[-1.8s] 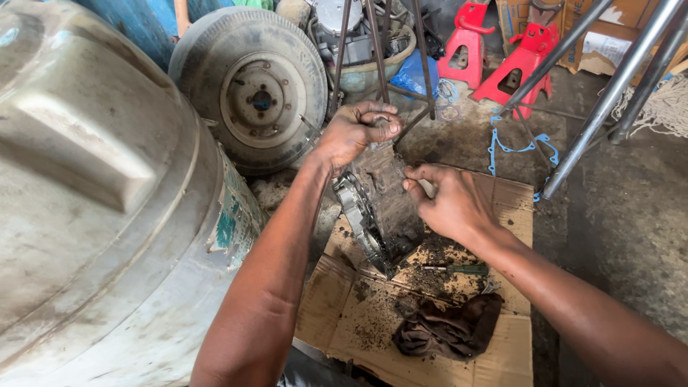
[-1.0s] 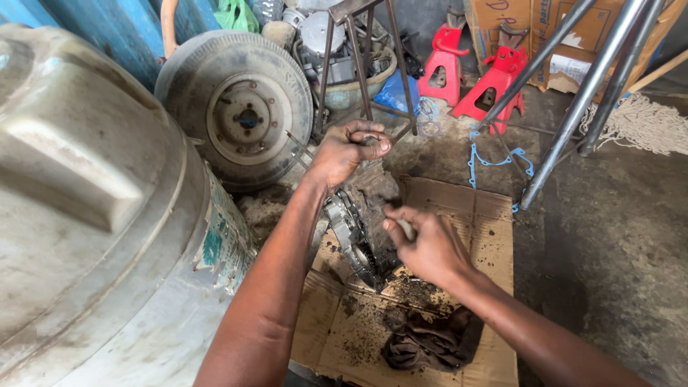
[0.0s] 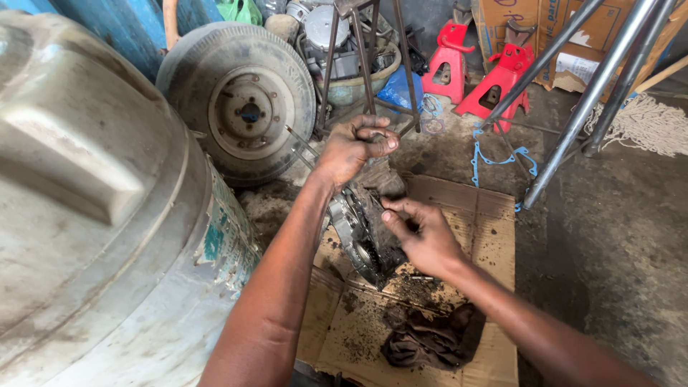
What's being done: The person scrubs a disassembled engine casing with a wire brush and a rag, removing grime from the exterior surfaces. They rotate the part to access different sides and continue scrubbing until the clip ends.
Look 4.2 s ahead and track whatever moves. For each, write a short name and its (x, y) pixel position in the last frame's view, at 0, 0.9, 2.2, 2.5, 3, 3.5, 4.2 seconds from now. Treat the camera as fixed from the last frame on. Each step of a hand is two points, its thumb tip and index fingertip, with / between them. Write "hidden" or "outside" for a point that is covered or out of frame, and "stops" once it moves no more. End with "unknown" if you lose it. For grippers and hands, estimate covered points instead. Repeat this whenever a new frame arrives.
small metal scraping tool: (385, 207) (399, 202) (380, 209) (385, 214) (398, 205) (413, 216) (422, 229)
left hand: (393, 144)/(387, 123) (390, 142)/(382, 121) (385, 140)/(379, 120) (382, 138)/(376, 122) (381, 136)/(373, 119) (397, 138)/(381, 125) (413, 141)/(396, 114)
right hand: (385, 218)/(381, 207) (401, 216)/(397, 209) (384, 222)/(378, 210) (391, 227)/(381, 229) (394, 212)/(390, 207) (403, 209)/(408, 225) (426, 221)/(415, 217)

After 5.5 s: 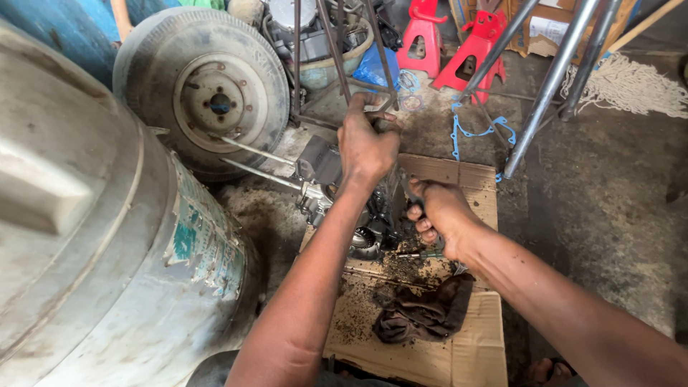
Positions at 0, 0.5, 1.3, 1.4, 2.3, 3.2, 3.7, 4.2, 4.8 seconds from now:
grimy metal engine casing: (358, 200) (357, 199) (341, 198) (344, 198) (352, 201) (353, 202) (349, 204) (343, 200) (348, 198)
small metal scraping tool: (411, 198) (406, 204) (390, 209) (393, 211) (381, 207) (362, 189) (368, 199) (367, 195) (378, 173)
left hand: (393, 125)/(377, 101) (389, 122)/(367, 103) (355, 120)/(348, 102) (362, 119)/(356, 101) (377, 121)/(373, 100) (383, 120)/(372, 99) (370, 118)/(360, 98) stops
right hand: (418, 185)/(406, 187) (403, 206)/(403, 215) (378, 213)/(377, 197) (379, 215)/(379, 199) (366, 207)/(372, 197) (362, 199)/(360, 200) (365, 206)/(367, 209) (356, 190)/(363, 184) (373, 182)/(373, 170)

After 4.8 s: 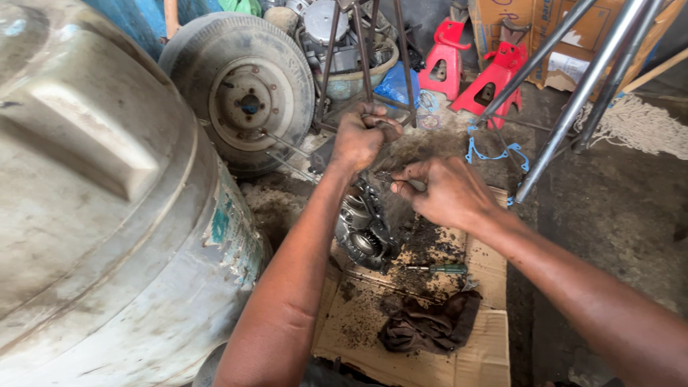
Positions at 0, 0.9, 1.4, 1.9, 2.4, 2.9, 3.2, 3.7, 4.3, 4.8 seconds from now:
grimy metal engine casing: (369, 204) (367, 206) (378, 211) (382, 213) (379, 212) (374, 197) (371, 194) (372, 197) stops
small metal scraping tool: (403, 183) (384, 181) (406, 165) (378, 180) (408, 187) (386, 190) (383, 193) (389, 180) (389, 198) (393, 181)
left hand: (395, 130)/(385, 112) (390, 133)/(386, 112) (403, 144)/(405, 122) (412, 143)/(412, 120) (411, 124)/(411, 112) (351, 74)/(389, 103) (344, 70)/(383, 99) (340, 76)/(385, 104) (344, 79)/(382, 103) (347, 80)/(384, 105)
right hand: (398, 190)/(398, 179) (379, 190)/(382, 194) (413, 169)/(421, 173) (384, 187)/(386, 185) (402, 197)/(406, 191) (374, 178)/(376, 179) (374, 183)/(377, 183) (380, 172)/(382, 165) (380, 183)/(383, 173) (387, 172)/(383, 174)

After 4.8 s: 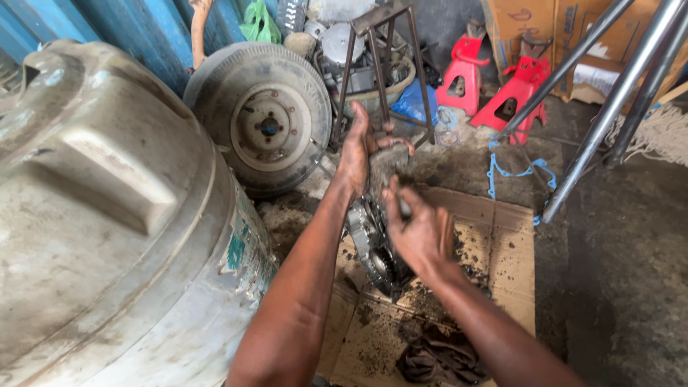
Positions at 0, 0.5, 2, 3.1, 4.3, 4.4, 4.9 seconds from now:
grimy metal engine casing: (382, 221) (382, 224) (387, 230) (395, 231) (375, 239) (377, 236) (381, 238)
small metal scraping tool: (401, 203) (405, 200) (423, 215) (421, 196) (407, 201) (407, 204) (419, 201)
left hand: (351, 105)/(390, 127) (351, 109)/(390, 131) (403, 172)/(412, 156) (414, 146)/(391, 180) (388, 153)/(365, 182) (392, 150)/(373, 179) (404, 148)/(380, 176)
right hand: (393, 195)/(391, 196) (394, 187)/(395, 179) (435, 226)/(437, 219) (441, 210)/(446, 214) (416, 205)/(422, 193) (423, 210)/(423, 195) (424, 206)/(428, 201)

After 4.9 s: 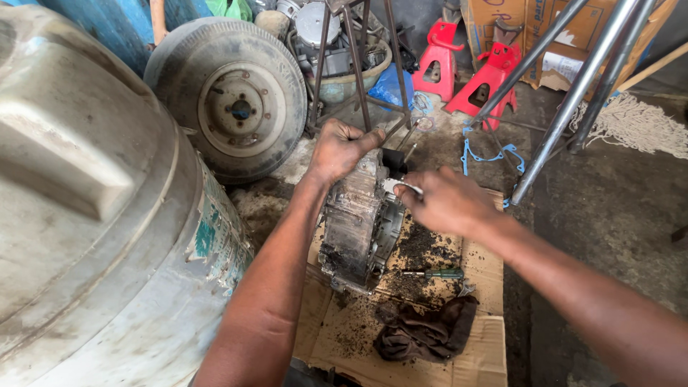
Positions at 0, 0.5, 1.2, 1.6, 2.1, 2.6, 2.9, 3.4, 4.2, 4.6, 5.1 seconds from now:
small metal scraping tool: (398, 187) (397, 210) (411, 186) (416, 214) (410, 186) (404, 199) (396, 196) (392, 191) (392, 195) (400, 188) (385, 188)
left hand: (383, 132)/(359, 161) (380, 128)/(362, 156) (384, 128)/(372, 155) (386, 128)/(374, 154) (386, 133)/(371, 161) (388, 133)/(374, 161) (383, 138)/(363, 166) (368, 137)/(351, 166) (371, 134)/(357, 160) (374, 131)/(360, 157) (363, 134)/(349, 153)
right hand: (402, 192)/(407, 187) (410, 220)/(410, 224) (414, 192)/(425, 199) (419, 222)/(433, 212) (416, 190)/(426, 189) (408, 201)/(404, 209) (394, 198)/(408, 209) (386, 196)/(410, 186) (389, 197)/(398, 213) (407, 192)/(420, 181) (398, 190)/(402, 186)

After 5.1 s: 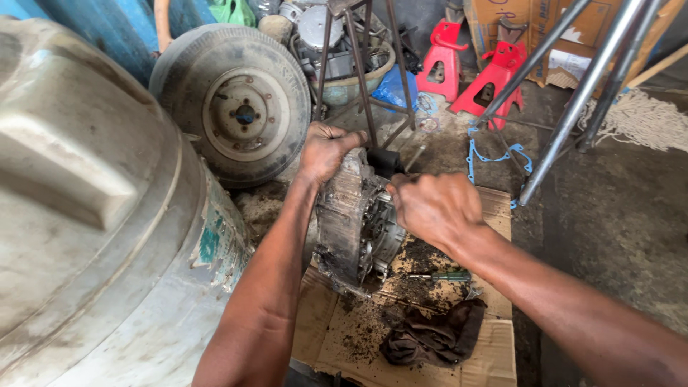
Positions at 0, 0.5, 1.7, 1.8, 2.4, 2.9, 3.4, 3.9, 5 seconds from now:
small metal scraping tool: (387, 189) (368, 184) (400, 188) (388, 197) (396, 189) (398, 187) (396, 225) (393, 235) (380, 264)
left hand: (364, 136)/(350, 155) (360, 140)/(351, 151) (365, 132)/(355, 157) (363, 130)/(356, 158) (368, 129)/(360, 157) (371, 132)/(361, 159) (359, 125)/(353, 153) (362, 122)/(359, 149) (354, 132)/(353, 158)
right hand: (400, 191)/(404, 187) (405, 195)/(390, 192) (407, 192)/(413, 186) (405, 195)/(411, 190) (411, 198)/(414, 183) (418, 190)/(414, 183) (398, 234)/(409, 232) (398, 244)/(412, 237) (382, 271)/(395, 275)

